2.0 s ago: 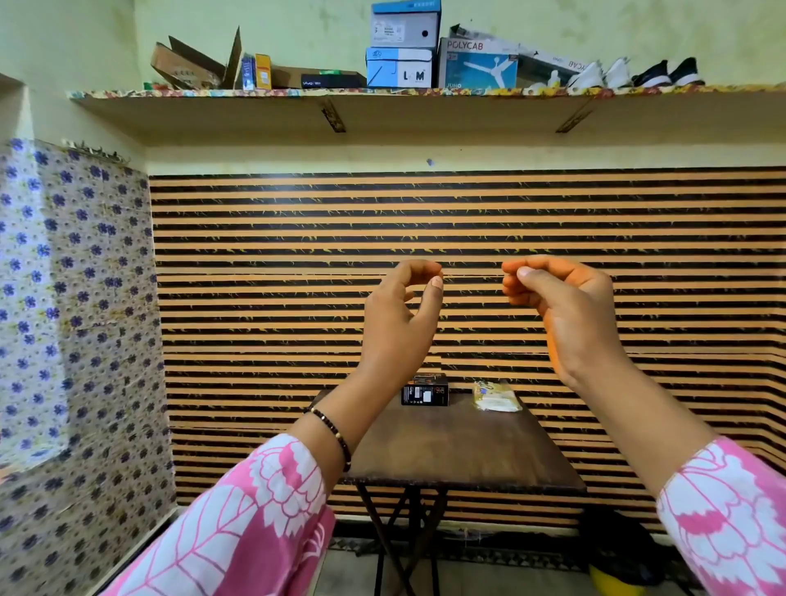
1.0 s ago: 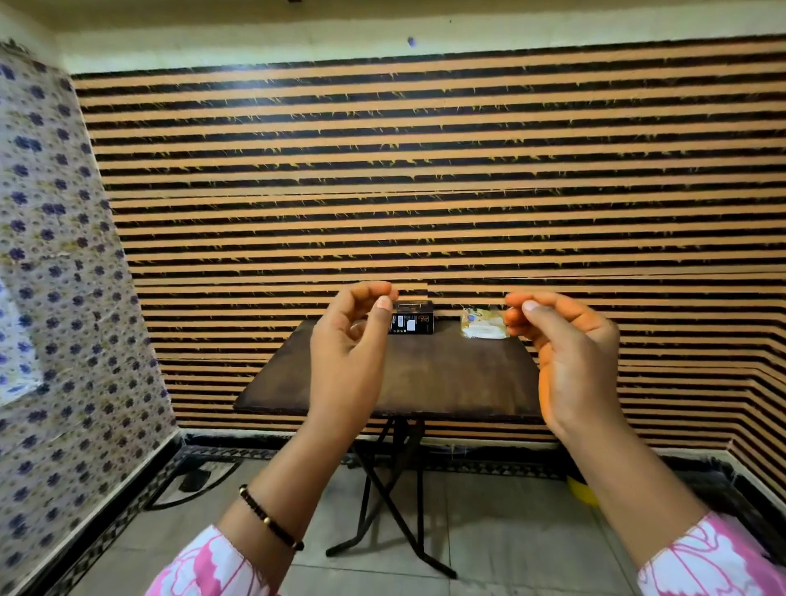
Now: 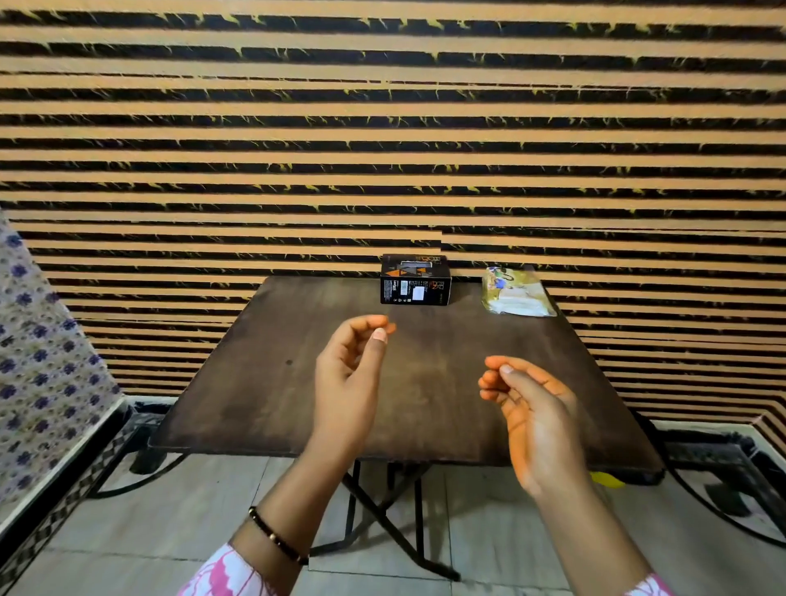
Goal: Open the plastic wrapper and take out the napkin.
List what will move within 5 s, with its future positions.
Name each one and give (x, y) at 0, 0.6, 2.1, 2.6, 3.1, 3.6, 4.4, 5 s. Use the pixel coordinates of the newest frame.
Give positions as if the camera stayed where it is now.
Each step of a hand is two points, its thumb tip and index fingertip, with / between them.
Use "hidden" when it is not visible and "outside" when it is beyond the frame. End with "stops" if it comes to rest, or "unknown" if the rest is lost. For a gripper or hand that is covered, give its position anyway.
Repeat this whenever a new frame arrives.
clear and yellow printed plastic wrapper: (516, 291) (516, 291) (510, 297) (499, 344) (495, 352) (490, 347) (503, 354) (504, 358)
stack of white napkins with orange border: hidden hidden (513, 295) (503, 342) (499, 348) (491, 357) (501, 352) (501, 352)
left hand: (379, 330)/(390, 320) (436, 282)/(443, 278) (492, 308)/(488, 300) (472, 363)/(468, 353) (478, 346)/(462, 329) (497, 368)/(479, 340) (516, 371)/(498, 339) (509, 371)/(494, 343)
right hand: (499, 371)/(489, 363) (504, 294)/(498, 287) (538, 315)/(541, 314) (532, 373)/(536, 362) (529, 370)/(533, 355) (487, 363)/(491, 359) (546, 346)/(543, 342) (555, 367)/(550, 348)

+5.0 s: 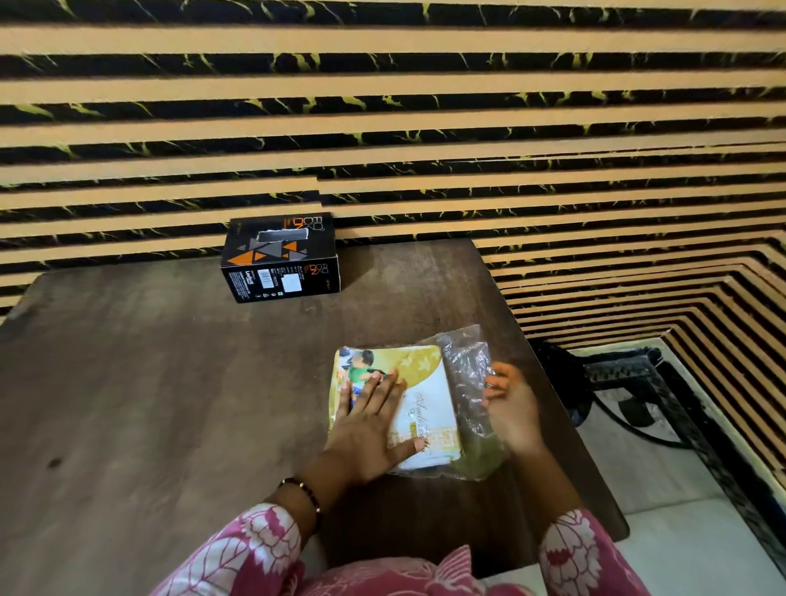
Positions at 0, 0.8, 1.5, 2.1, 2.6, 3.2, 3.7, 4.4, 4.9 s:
clear and yellow printed plastic wrapper: (418, 399) (416, 402) (412, 402) (412, 404) (391, 406) (398, 415) (371, 416) (343, 408) (310, 402)
stack of white napkins with orange border: (411, 409) (411, 409) (411, 409) (405, 411) (394, 416) (397, 420) (414, 420) (417, 416) (464, 402)
left hand: (423, 439)/(402, 373) (413, 438)/(397, 378) (410, 436)/(396, 377) (409, 437)/(394, 379) (398, 442)/(385, 384) (329, 398)/(319, 391) (308, 407)/(300, 420) (337, 401)/(324, 369) (325, 428)/(306, 392)
right hand: (489, 397)/(482, 370) (463, 422)/(455, 405) (437, 381)/(453, 391) (421, 397)/(437, 407) (399, 410)/(408, 399) (408, 409)/(425, 394) (437, 417)/(449, 402) (438, 405)/(437, 401) (491, 403)/(480, 400)

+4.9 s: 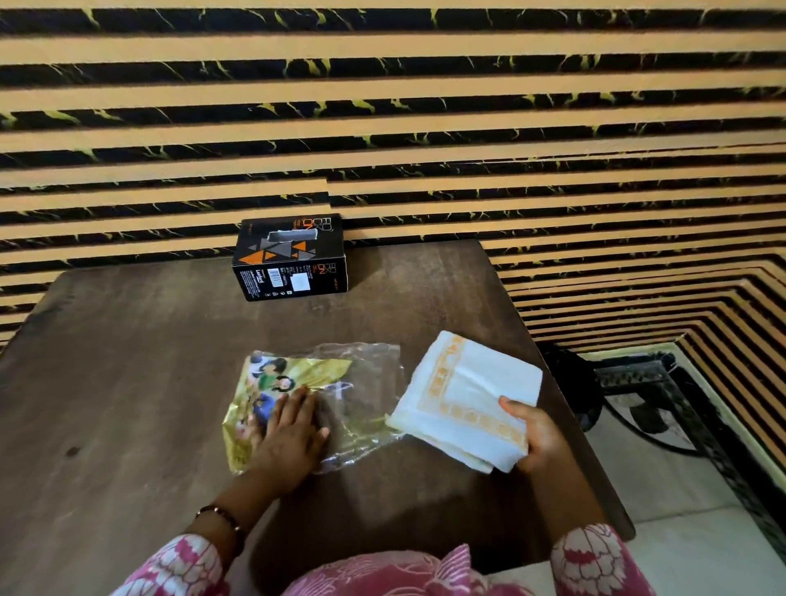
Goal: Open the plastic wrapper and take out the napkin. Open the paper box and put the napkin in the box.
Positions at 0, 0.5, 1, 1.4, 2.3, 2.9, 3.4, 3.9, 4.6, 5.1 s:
clear and yellow printed plastic wrapper: (317, 399) (312, 399) (305, 408) (208, 424) (59, 454) (24, 472) stops
stack of white napkins with orange border: (469, 401) (486, 384) (481, 377) stops
black paper box with orange triangles: (291, 256) (291, 256) (291, 256) (291, 256) (291, 256) (291, 256) (297, 252) (272, 307) (253, 372) (262, 376)
left hand: (331, 423)/(313, 388) (363, 444)/(347, 391) (325, 444)/(306, 399) (180, 479)/(167, 445) outside (207, 321)/(194, 300) (259, 280)/(238, 254) (219, 362)/(189, 313) (161, 434)/(154, 400) (253, 361)/(255, 321)
right hand: (495, 402)/(485, 399) (475, 408)/(480, 400) (378, 424)/(372, 423) (250, 464)/(251, 436) (100, 457)/(72, 456) (311, 315)/(308, 306) (335, 266)/(346, 251) (326, 328)/(327, 308) (339, 398)/(322, 385) (330, 352)/(319, 345)

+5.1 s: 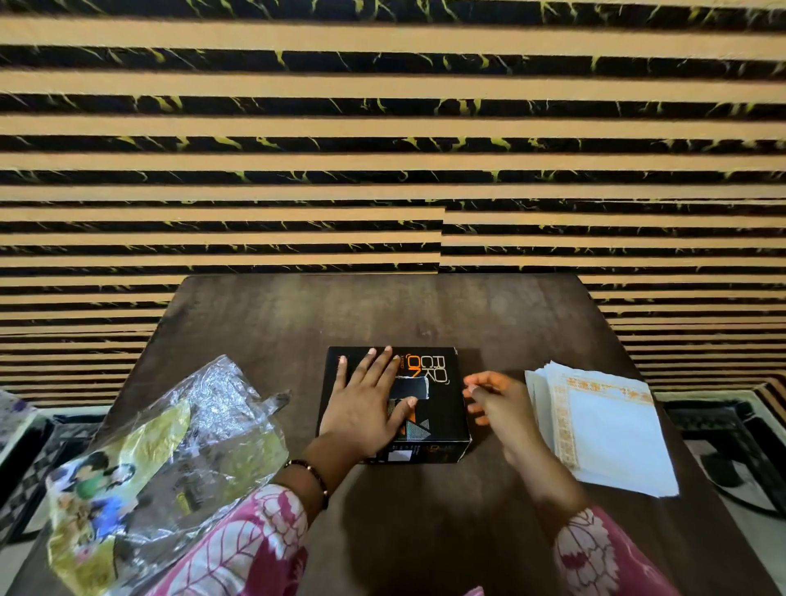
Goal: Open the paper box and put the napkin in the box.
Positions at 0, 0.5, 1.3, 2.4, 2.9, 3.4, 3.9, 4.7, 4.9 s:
black paper box with orange triangles: (395, 403) (397, 403) (397, 402) (391, 409) (389, 413) (386, 418) (386, 415) (377, 410) (371, 406)
left hand: (409, 394)/(395, 350) (409, 392)/(395, 349) (406, 390)/(394, 348) (408, 401)/(386, 360) (486, 455)/(435, 371) (475, 465)/(441, 381) (484, 470)/(444, 380) (466, 437)/(437, 375) (457, 435)/(435, 376)
right hand: (471, 389)/(463, 382) (464, 396)/(469, 393) (501, 416)/(483, 382) (507, 462)/(489, 444) (493, 478)/(476, 481) (473, 361)/(455, 376) (451, 344)/(434, 354) (473, 419)/(481, 382) (449, 434)/(457, 403)

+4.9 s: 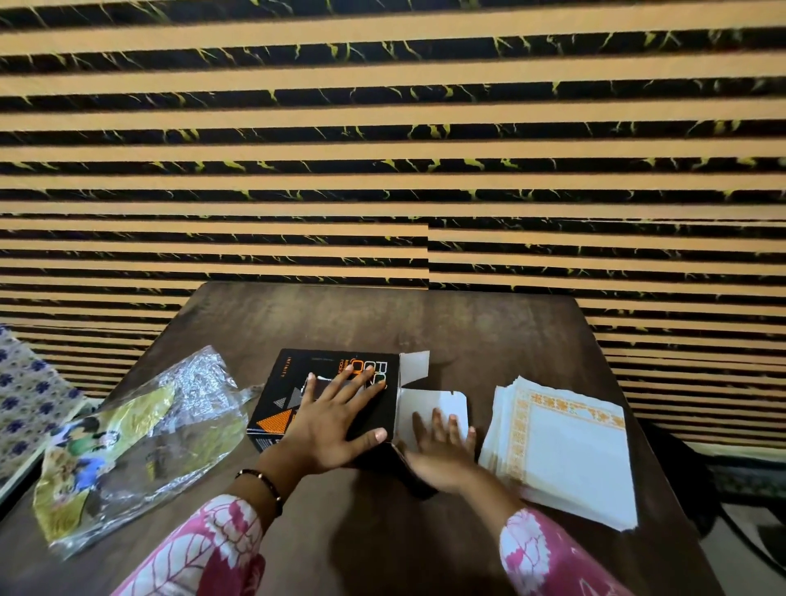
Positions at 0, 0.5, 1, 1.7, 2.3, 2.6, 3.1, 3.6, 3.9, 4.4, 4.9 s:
stack of white napkins with orange border: (566, 449) (566, 449) (559, 447) (547, 456) (565, 377) (558, 421) (563, 418) (569, 486) stops
left hand: (383, 428)/(382, 375) (418, 387)/(416, 376) (519, 426)/(513, 426) (515, 437)/(511, 440) (460, 372)/(521, 400) (471, 367)/(507, 383) (525, 443)/(528, 395) (530, 527)/(531, 447) (523, 514)/(529, 436) (529, 498)/(533, 427) (515, 487)/(517, 427)
right hand: (396, 435)/(417, 410) (455, 433)/(453, 419) (582, 463)/(615, 464) (568, 458)/(573, 450) (626, 407)/(602, 389) (620, 442)/(576, 410) (603, 467)/(593, 408) (599, 523)/(599, 467) (620, 538)/(593, 441) (589, 525)/(591, 463) (587, 522)/(610, 474)

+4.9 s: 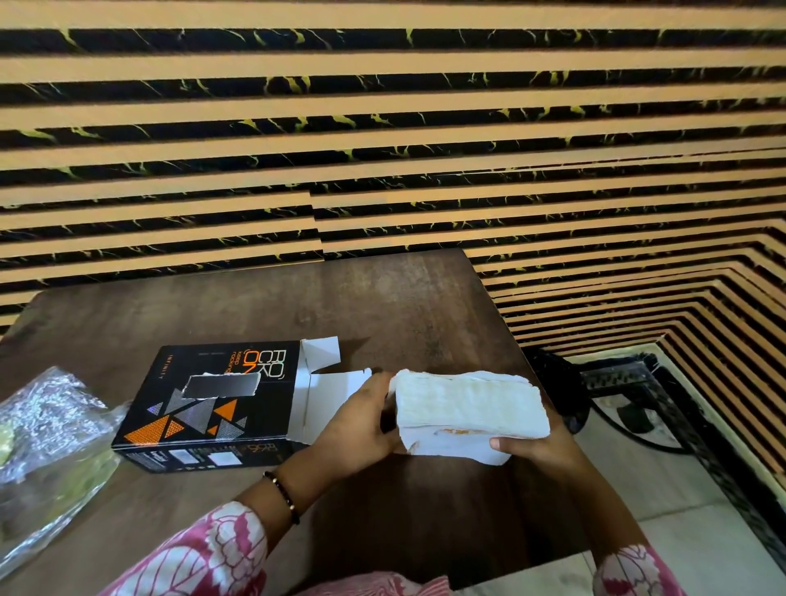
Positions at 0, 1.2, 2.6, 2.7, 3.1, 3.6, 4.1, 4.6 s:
stack of white napkins with orange border: (468, 413) (433, 404) (407, 364) (400, 361) (393, 365) (385, 363) (369, 376) (362, 390)
left hand: (419, 431)/(416, 377) (406, 378)/(414, 350) (366, 339)/(381, 312) (360, 340)/(371, 309) (358, 345)/(361, 322) (343, 367)/(361, 329) (337, 379)/(349, 348) (266, 366)/(264, 342)
right hand: (483, 444)/(498, 398) (487, 363)/(442, 375) unknown

